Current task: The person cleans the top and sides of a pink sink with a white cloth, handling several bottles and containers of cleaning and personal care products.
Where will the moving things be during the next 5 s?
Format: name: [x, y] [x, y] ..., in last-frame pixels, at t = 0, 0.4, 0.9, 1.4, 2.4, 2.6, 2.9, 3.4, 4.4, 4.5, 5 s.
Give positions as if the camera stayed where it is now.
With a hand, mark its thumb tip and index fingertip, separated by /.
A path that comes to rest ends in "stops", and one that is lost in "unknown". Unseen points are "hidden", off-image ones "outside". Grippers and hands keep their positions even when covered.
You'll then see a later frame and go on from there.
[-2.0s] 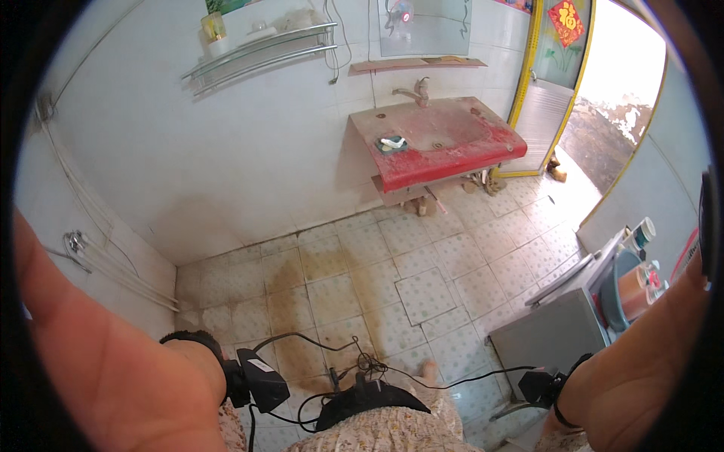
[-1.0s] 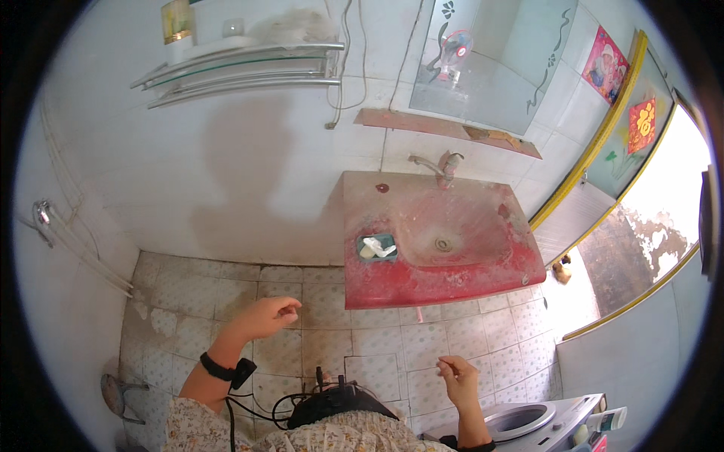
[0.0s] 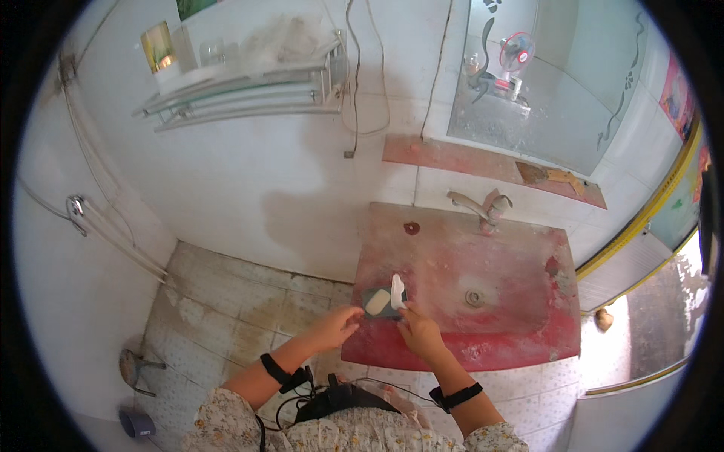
dark green soap dish with soap: [384, 303] [397, 303] [404, 304] [426, 351] [490, 441] [499, 450] outside hidden hidden hidden hidden
crumpled white tissue: [397, 290] [428, 317] [430, 332] [429, 372] [491, 445] [494, 451] outside hidden hidden hidden hidden
left hand: [359, 326]/[361, 314] [384, 318]/[389, 290] [391, 313]/[402, 285] [402, 366]/[434, 333] [464, 448]/[496, 437] outside/[518, 445] outside outside/[552, 448] outside stops
right hand: [401, 321]/[400, 306] [426, 331]/[428, 326] [426, 347]/[429, 341] [403, 380]/[410, 377] outside outside outside unknown

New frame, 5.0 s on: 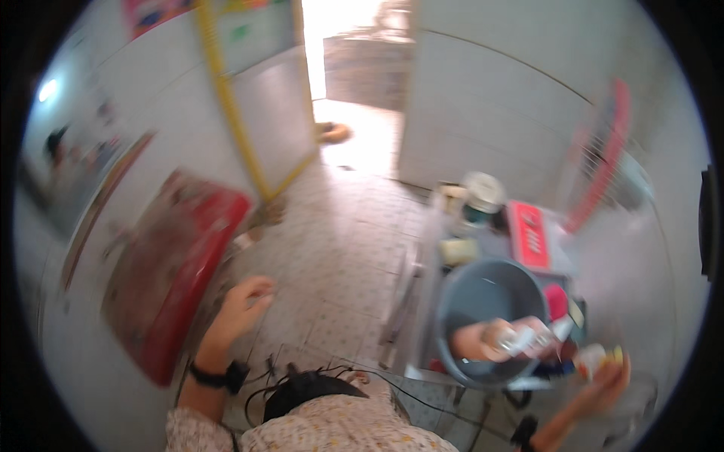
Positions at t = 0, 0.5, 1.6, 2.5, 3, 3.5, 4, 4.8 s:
white mesh cloth: hidden hidden hidden hidden hidden [45, 298] [138, 335] [150, 340]
left hand: [268, 297]/[271, 281] [187, 338]/[185, 324] [125, 393]/[124, 388] unknown
right hand: [618, 363]/[625, 357] [441, 322]/[440, 311] [190, 292]/[189, 290] [201, 323]/[203, 319] [203, 329]/[205, 326] [183, 311]/[181, 308] [162, 277]/[161, 275] [130, 163]/[131, 157]

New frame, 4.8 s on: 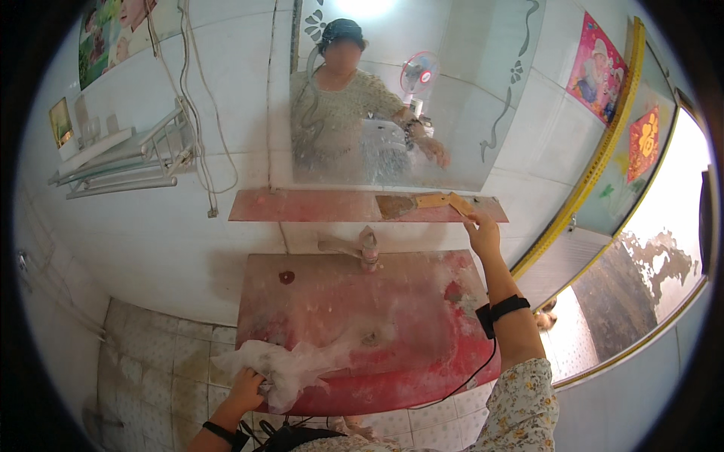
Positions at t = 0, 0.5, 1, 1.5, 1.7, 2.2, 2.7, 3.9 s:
flat orange scrap: [462, 206] [440, 200] [418, 178] [229, 346] [239, 359] [235, 369] [238, 352] [227, 361]
small pink piece: hidden hidden hidden hidden hidden [270, 194] [254, 253] hidden
left hand: [262, 390]/[268, 375] [264, 392]/[265, 378] [266, 393]/[269, 380] [221, 343]/[241, 338] [227, 357]/[241, 349] [223, 366]/[237, 360] [224, 350]/[239, 344] [223, 355]/[231, 348]
right hand: [464, 220]/[469, 213] [456, 201]/[454, 196] [424, 180]/[425, 181] [240, 351]/[232, 347] [250, 279]/[246, 276] [271, 199]/[273, 197] [258, 251]/[255, 248] [433, 208]/[429, 195]

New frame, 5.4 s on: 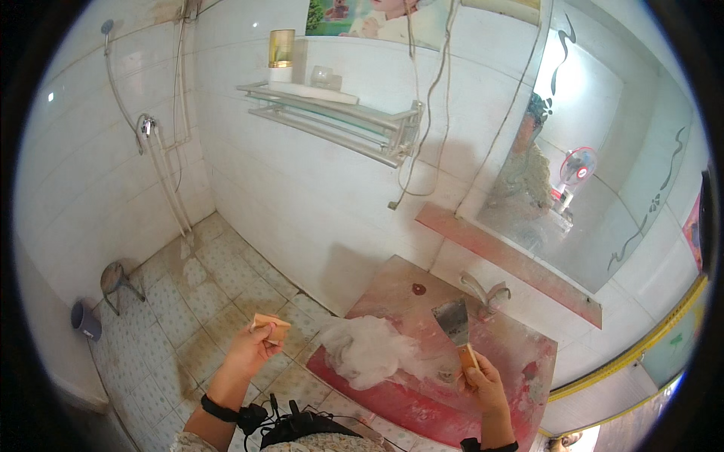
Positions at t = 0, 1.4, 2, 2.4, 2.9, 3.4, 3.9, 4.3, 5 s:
flat orange scrap: [270, 330] [146, 367] [108, 385] [81, 408] hidden hidden hidden hidden hidden
small pink piece: hidden [145, 365] [109, 383] [81, 408] hidden hidden hidden hidden hidden
left hand: [269, 321]/[275, 318] [140, 363]/[144, 360] [103, 382]/[106, 380] [79, 405]/[81, 406] unknown
right hand: [471, 364]/[465, 348] [327, 131]/[328, 113] [113, 383]/[109, 374] unknown

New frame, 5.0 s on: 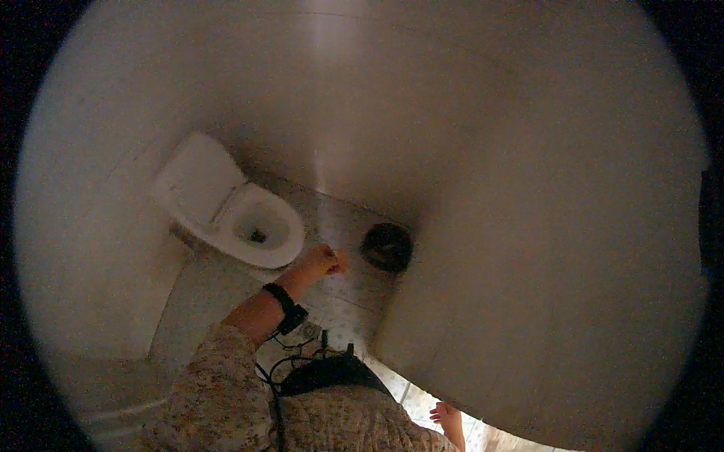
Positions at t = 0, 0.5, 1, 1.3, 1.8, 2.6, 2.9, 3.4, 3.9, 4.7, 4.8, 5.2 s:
left hand: [338, 257]/[330, 264] [384, 205]/[379, 210] [374, 211]/[372, 209] [384, 217]/[383, 217] [366, 249]/[360, 243] [428, 346]/[421, 340] [457, 353]/[452, 345] [534, 385]/[528, 384] [557, 394]/[554, 394] [559, 416]/[557, 417] [557, 418]/[555, 416] [577, 409]/[574, 410]
right hand: [435, 404]/[431, 404] [376, 411]/[372, 412] [343, 436]/[342, 435] [361, 420]/[361, 419] [405, 437]/[405, 435] outside outside outside outside unknown

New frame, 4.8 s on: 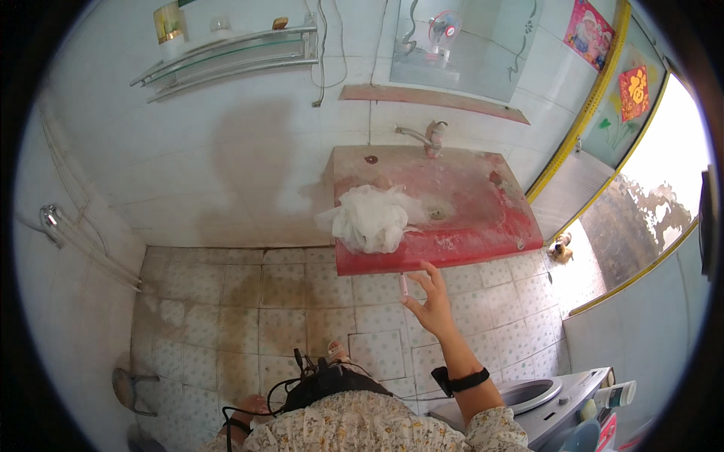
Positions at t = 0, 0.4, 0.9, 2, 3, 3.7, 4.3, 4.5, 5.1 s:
white mesh cloth: [372, 218] [352, 214] [393, 197] [439, 203] [384, 212] [410, 191] [391, 165] [424, 180] [396, 160]
left hand: [263, 397]/[261, 400] [246, 357]/[251, 359] [271, 400]/[273, 406] [274, 385]/[277, 386] [271, 389]/[276, 390] [274, 393]/[278, 401] [269, 398]/[272, 402] [288, 401]/[284, 403] [256, 383]/[260, 387]
right hand: [402, 298]/[410, 275] [357, 238]/[358, 199] [406, 212]/[411, 195] [439, 216]/[431, 203] [365, 251]/[350, 227] [395, 175]/[399, 161] [359, 165]/[355, 154] [401, 168]/[405, 158] [366, 171]/[363, 161]

